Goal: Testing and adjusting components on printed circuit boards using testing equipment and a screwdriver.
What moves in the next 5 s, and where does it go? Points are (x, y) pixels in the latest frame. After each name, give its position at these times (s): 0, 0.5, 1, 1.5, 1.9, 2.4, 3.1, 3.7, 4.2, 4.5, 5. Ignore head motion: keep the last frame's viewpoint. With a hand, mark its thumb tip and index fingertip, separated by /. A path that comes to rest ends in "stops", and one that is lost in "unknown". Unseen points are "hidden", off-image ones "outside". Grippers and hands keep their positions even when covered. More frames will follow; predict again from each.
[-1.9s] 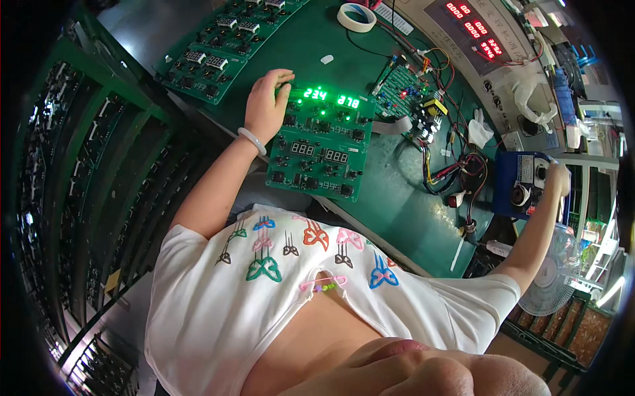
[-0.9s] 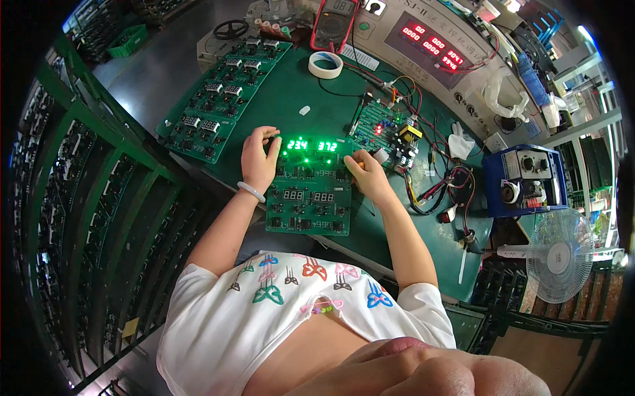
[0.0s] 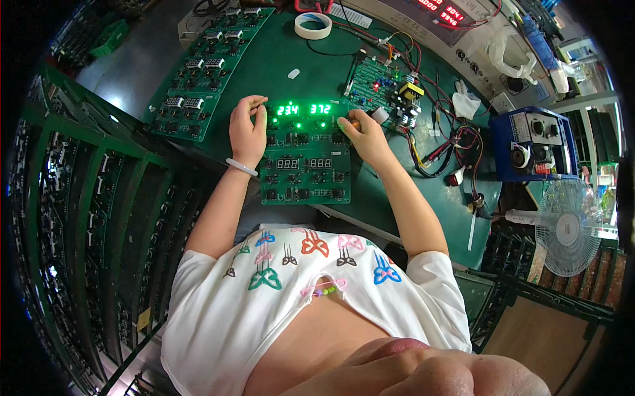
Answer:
green display circuit board: (306, 152) (304, 153) (311, 146) (313, 151) (328, 163) (335, 170) (273, 105) hidden hidden hidden hidden
orange-handled screwdriver: (356, 126) (362, 137) (363, 141) (365, 145) (367, 149) (380, 172) (393, 198) stops
gray ribbon cable: (380, 116) (380, 116) (380, 116) (380, 116) (380, 116) (379, 119) (357, 138) stops
left hand: (262, 107)/(262, 100) (258, 109)/(258, 98) (319, 204)/(333, 163) (306, 207)/(324, 175) (317, 219)/(330, 197) (314, 226)/(328, 203) (277, 202)/(285, 175) unknown
right hand: (339, 122)/(347, 121) (347, 133)/(356, 124) (453, 178)/(459, 168) (436, 155)/(439, 155) (355, 141)/(358, 136) (360, 146)/(362, 137) (360, 153)/(365, 149) (357, 152)/(364, 148) (358, 153)/(365, 149) (356, 154)/(363, 148) (354, 158)/(361, 154)

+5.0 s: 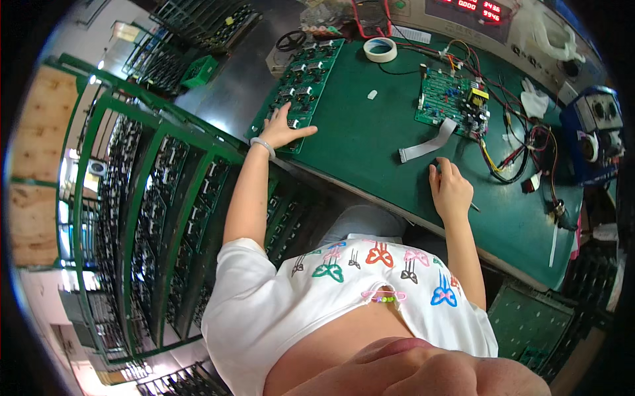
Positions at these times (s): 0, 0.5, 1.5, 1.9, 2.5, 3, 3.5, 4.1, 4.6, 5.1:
green display circuit board: (288, 117) (291, 114) (354, 139) (357, 140) (353, 138) (354, 133) (346, 125) (391, 116) (396, 123) (397, 122)
orange-handled screwdriver: (471, 205) (473, 208) (413, 132) (411, 132) hidden hidden (451, 166) (427, 139) stops
gray ribbon cable: (429, 146) (429, 146) (429, 146) (429, 146) (429, 146) (429, 146) (438, 137) (450, 132) stops
left hand: (313, 132)/(289, 103) (285, 126)/(290, 107) (325, 161)/(332, 123) (333, 157)/(335, 124) (321, 141)/(321, 114) (301, 174)/(308, 135) (321, 175)/(310, 145) (390, 174)/(385, 150) (396, 178)/(389, 152) (396, 178)/(390, 155)
right hand: (434, 168)/(441, 164) (433, 168)/(441, 163) (389, 138)/(389, 101) (381, 143)/(390, 108) (377, 135)/(391, 99) (395, 117)/(407, 87) (404, 170)/(401, 153) (405, 151)/(408, 135) (407, 148)/(415, 137) (407, 146)/(416, 136)

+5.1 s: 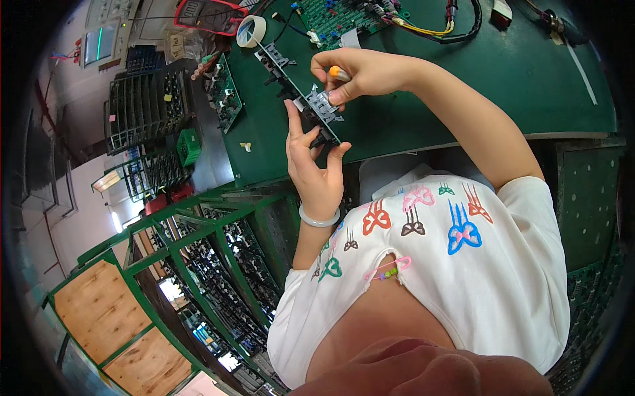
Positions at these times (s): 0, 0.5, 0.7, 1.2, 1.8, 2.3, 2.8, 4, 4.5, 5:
green display circuit board: (298, 93) (300, 93) (300, 90) (307, 78) (303, 100) (311, 106) (306, 113) stops
orange-handled screwdriver: (338, 73) (335, 73) (333, 73) (352, 61) (397, 41) (435, 28) (369, 106) stops
gray ribbon cable: (348, 44) (349, 42) (349, 40) (350, 51) (351, 64) stops
left hand: (346, 140)/(316, 129) (346, 138)/(318, 128) (349, 137)/(319, 126) (348, 129)/(304, 102) (350, 136)/(314, 101) (291, 135)/(284, 125) (289, 141)/(291, 137) (290, 143)/(291, 139) stops
right hand: (327, 103)/(327, 84) (326, 103)/(325, 82) (325, 103)/(324, 80) (336, 87)/(326, 63) (488, 17)/outside (424, 39)/(423, 19) (360, 114)/(351, 106) stops

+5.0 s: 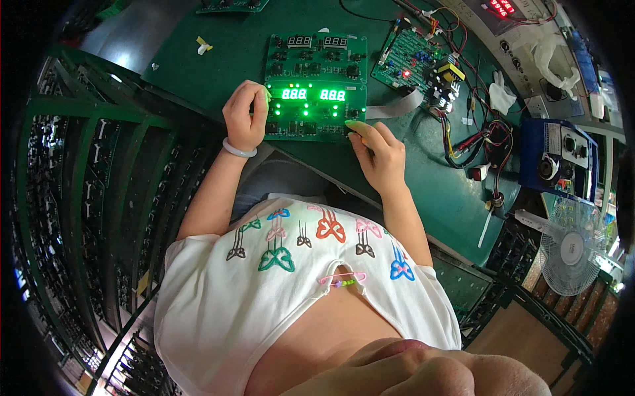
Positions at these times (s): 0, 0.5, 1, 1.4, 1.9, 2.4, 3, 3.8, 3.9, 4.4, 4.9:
right hand: (353, 136)/(352, 126) (352, 136)/(352, 127) (353, 136)/(352, 126) (352, 136)/(352, 126) (352, 135)/(351, 125) (355, 132)/(354, 123) (361, 132)/(360, 124) (362, 134)/(361, 126) (362, 134)/(360, 127) (360, 132)/(363, 128) (358, 129)/(373, 133)

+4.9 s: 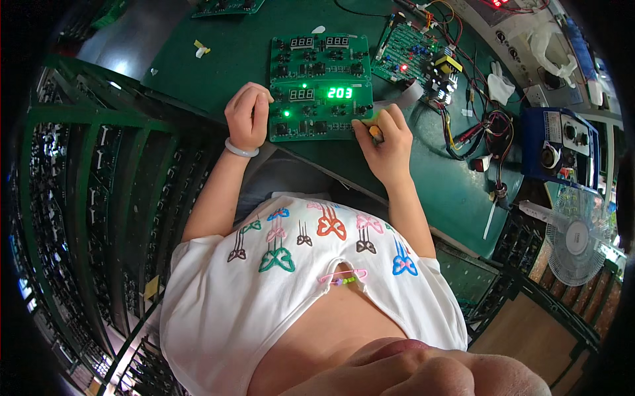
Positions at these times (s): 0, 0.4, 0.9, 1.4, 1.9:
orange-handled screwdriver: (375, 133) (374, 125) (447, 112) (437, 87) (411, 88)
right hand: (358, 123)/(373, 126) (356, 115)/(375, 124) (438, 96)/(436, 94) (424, 72)/(430, 70) (400, 82)/(407, 76)

